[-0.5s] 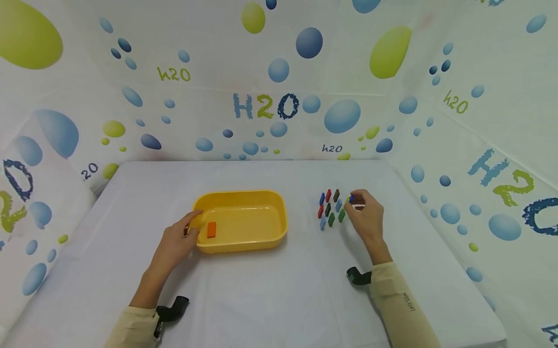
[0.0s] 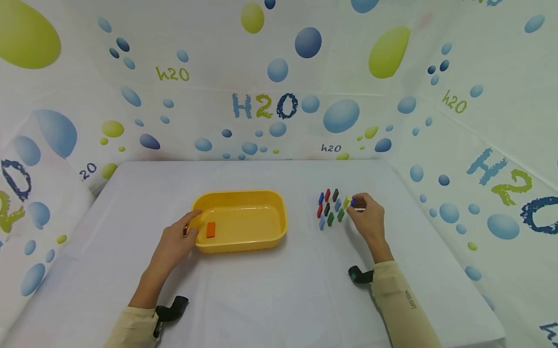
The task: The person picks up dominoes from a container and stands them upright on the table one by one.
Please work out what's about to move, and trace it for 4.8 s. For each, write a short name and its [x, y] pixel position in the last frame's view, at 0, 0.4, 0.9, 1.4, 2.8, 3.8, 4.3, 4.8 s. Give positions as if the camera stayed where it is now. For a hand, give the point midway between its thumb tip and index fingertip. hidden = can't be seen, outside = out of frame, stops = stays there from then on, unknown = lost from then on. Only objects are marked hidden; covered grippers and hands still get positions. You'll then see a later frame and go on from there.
right hand: [344, 203] [343, 205] [342, 208] [342, 208] [296, 192] [242, 206] [222, 215] [208, 221]

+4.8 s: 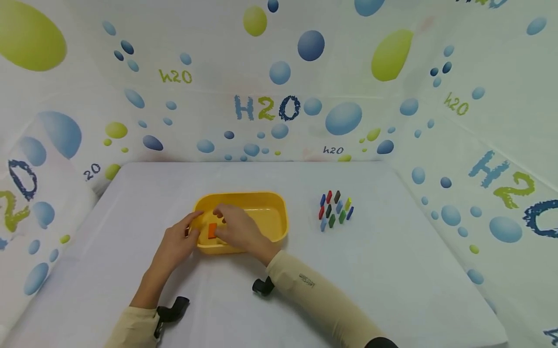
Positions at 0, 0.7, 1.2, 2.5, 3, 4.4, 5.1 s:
orange domino: [212, 230] [211, 229] [212, 227] [222, 217] [233, 211] [278, 212] [305, 210]
right hand: [209, 222] [199, 234] [205, 235] [211, 220] [221, 214] [267, 213] [295, 211]

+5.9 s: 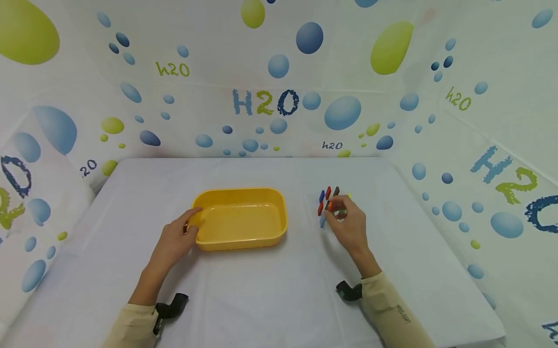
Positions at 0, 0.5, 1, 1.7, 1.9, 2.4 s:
orange domino: [330, 206] [343, 209] [348, 211] [349, 216] stops
right hand: [321, 207] [336, 210] [341, 211] [341, 218] stops

